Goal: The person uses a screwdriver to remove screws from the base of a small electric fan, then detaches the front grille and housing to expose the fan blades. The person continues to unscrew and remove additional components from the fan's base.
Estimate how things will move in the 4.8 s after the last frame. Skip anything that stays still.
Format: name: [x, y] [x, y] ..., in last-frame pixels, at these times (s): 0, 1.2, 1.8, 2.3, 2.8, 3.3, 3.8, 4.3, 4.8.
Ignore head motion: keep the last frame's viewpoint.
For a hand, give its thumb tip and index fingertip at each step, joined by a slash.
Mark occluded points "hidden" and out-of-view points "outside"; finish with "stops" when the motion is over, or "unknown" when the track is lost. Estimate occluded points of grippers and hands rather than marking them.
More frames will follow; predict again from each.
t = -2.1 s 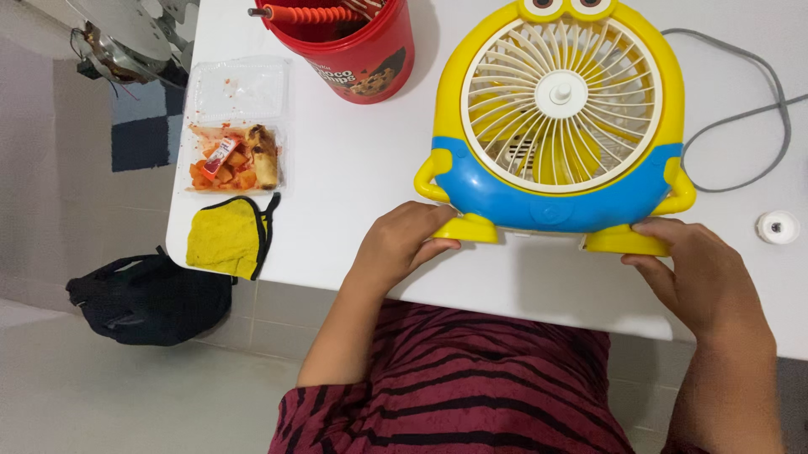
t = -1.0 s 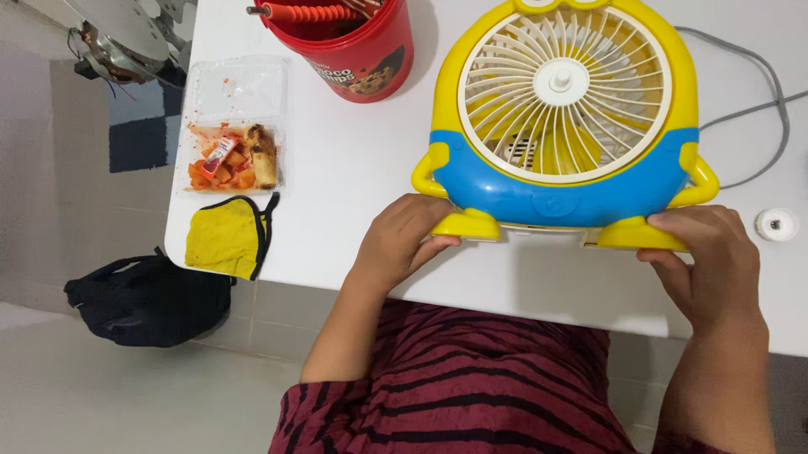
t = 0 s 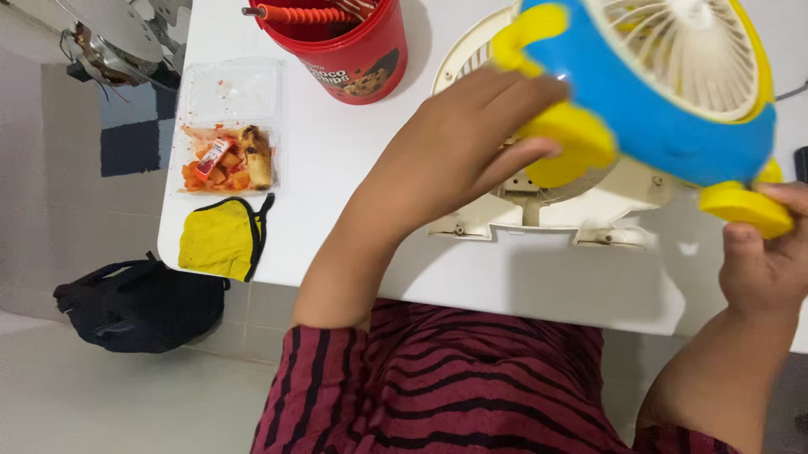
yellow and blue fan front cover with grille: [656, 82] outside [745, 70] [715, 83] stops
black-handled screwdriver: [802, 164] [802, 164] [802, 164] [802, 164] outside [676, 247] [465, 221] [463, 217] [455, 230]
left hand: [553, 153]/[554, 93] [436, 220]/[433, 184] [450, 246]/[447, 218] [446, 253]/[439, 229] [434, 243]/[438, 226] [424, 242]/[450, 233] [423, 243]/[456, 226] stops
right hand: [726, 226]/[762, 203] outside [790, 146]/[740, 151] [728, 168]/[702, 179] [799, 194]/outside [653, 241]/[676, 207] [479, 216]/[500, 184] [479, 213]/[503, 183] [469, 223]/[493, 195]

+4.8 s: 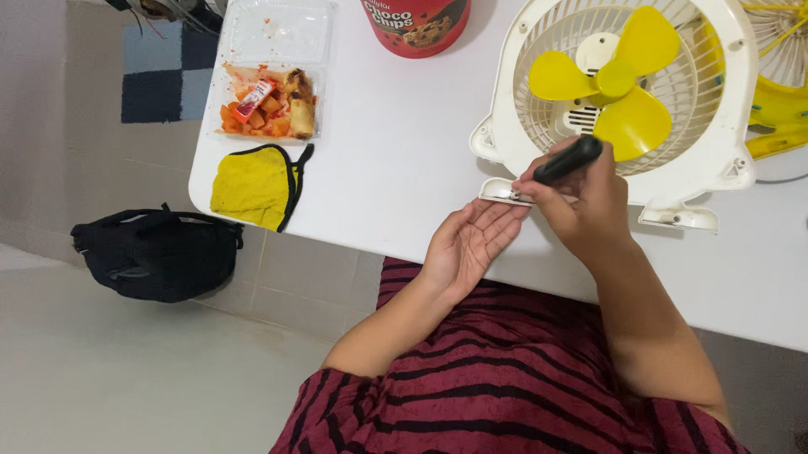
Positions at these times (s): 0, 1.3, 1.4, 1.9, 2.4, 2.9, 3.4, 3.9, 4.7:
black-handled screwdriver: [563, 164] [603, 270] [615, 275] outside outside outside [785, 187] [770, 177] [763, 181]
left hand: [469, 203]/[505, 195] [562, 243]/[593, 238] [578, 245]/[611, 238] [595, 228]/[621, 229] [588, 222]/[612, 226] [607, 215]/[626, 225] [600, 204]/[636, 206] [601, 202]/[637, 205] [604, 204]/[639, 212]
right hand: [526, 184]/[558, 155] [591, 269]/[595, 250] [607, 273]/[609, 253] outside outside outside [760, 215]/[729, 179] [747, 195]/[711, 171] [739, 202]/[709, 175]

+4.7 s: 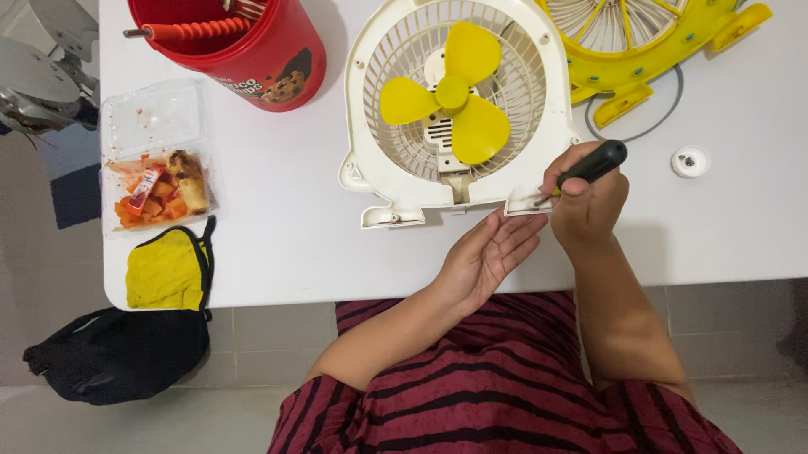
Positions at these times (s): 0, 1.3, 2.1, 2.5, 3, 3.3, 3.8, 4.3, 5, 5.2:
black-handled screwdriver: [585, 170] [571, 252] [584, 261] [781, 144] [740, 141] [781, 147] [675, 173] [522, 108] [572, 117] [567, 120]
left hand: [492, 211]/[528, 209] [523, 233]/[556, 226] [529, 234]/[561, 220] [526, 229]/[565, 228] [524, 230]/[561, 232] [525, 234]/[562, 234] [446, 292]/[479, 274] [373, 162]/[364, 111] [358, 201]/[355, 164] [353, 190]/[354, 192]
right hand: [579, 190]/[566, 165] [543, 249]/[560, 239] [564, 247]/[574, 240] [723, 156]/[737, 153] [700, 156]/[709, 153] [738, 147]/[744, 155] [646, 177]/[661, 176] [501, 124]/[519, 102] [540, 132]/[568, 123] [536, 135]/[557, 123]

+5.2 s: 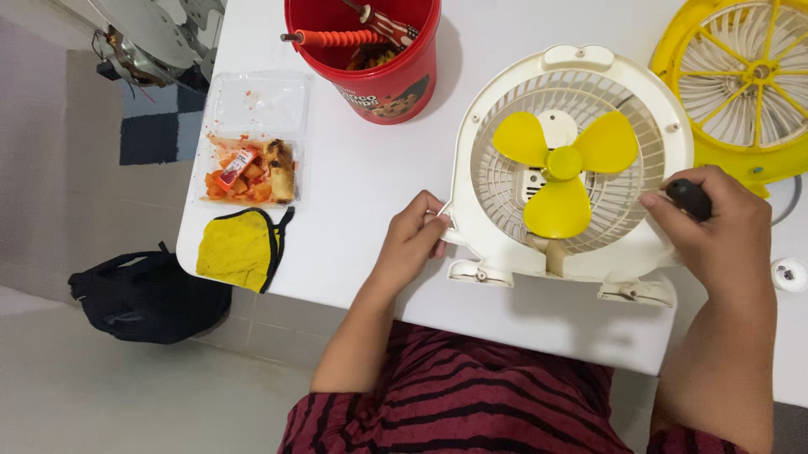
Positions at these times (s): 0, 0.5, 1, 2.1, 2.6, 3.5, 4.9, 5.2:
black-handled screwdriver: [687, 198] [687, 194] [733, 181] [665, 180] [606, 213] [574, 221] stops
left hand: [448, 215]/[447, 216] [459, 194]/[447, 210] [583, 218]/[562, 147] [564, 190]/[578, 150] [561, 192]/[574, 153] [564, 190]/[578, 153] [520, 280]/[532, 243] [516, 279]/[530, 247]
right hand: [647, 204]/[674, 197] [651, 195]/[680, 185] [748, 194]/[710, 176] [648, 182]/[665, 170] [585, 228]/[602, 197] [563, 243]/[564, 210] [559, 224]/[600, 212] [562, 225]/[601, 216]

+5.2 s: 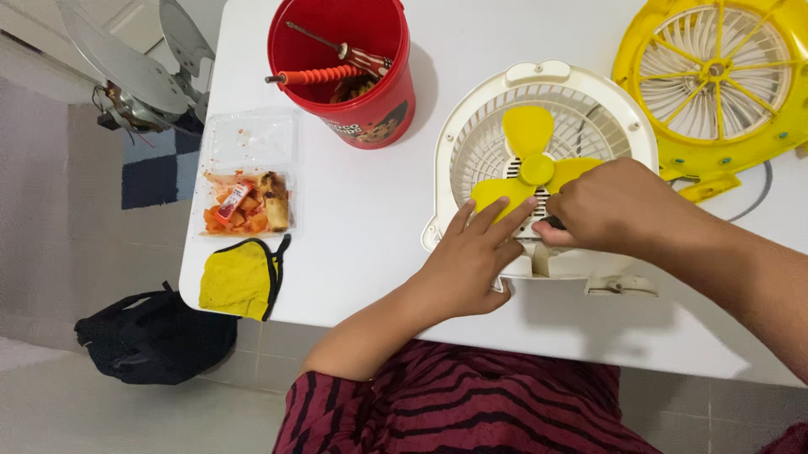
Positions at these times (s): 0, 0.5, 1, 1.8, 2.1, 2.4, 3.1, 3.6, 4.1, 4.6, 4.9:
left hand: [504, 288]/[514, 255] [502, 287]/[512, 255] [499, 286]/[515, 251] [495, 290]/[509, 252] [494, 289]/[505, 255] [499, 286]/[509, 253] [498, 285]/[508, 253] [497, 282]/[507, 251] [508, 291]/[508, 250] [536, 235]/[524, 203] [547, 246]/[562, 191]
right hand: [542, 232]/[578, 221] [546, 242]/[560, 215] [557, 229]/[541, 213] [528, 241]/[554, 211] [533, 237]/[560, 217] [537, 245]/[548, 221] [551, 247]/[530, 225] [537, 243]/[533, 203] [540, 235]/[529, 210] [536, 237]/[546, 202] [544, 243]/[534, 223]

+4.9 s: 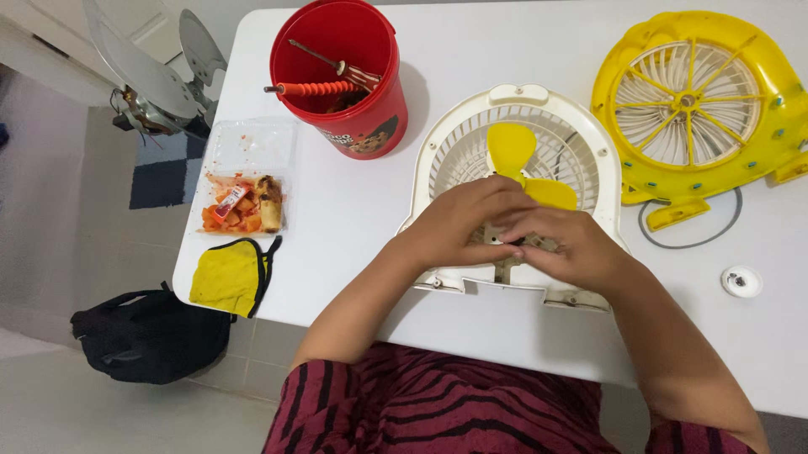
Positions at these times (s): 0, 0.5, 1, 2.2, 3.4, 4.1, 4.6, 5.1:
left hand: [516, 255]/[530, 203] [509, 256]/[529, 203] [511, 254]/[547, 186] [521, 252]/[547, 178] [520, 248]/[542, 187] stops

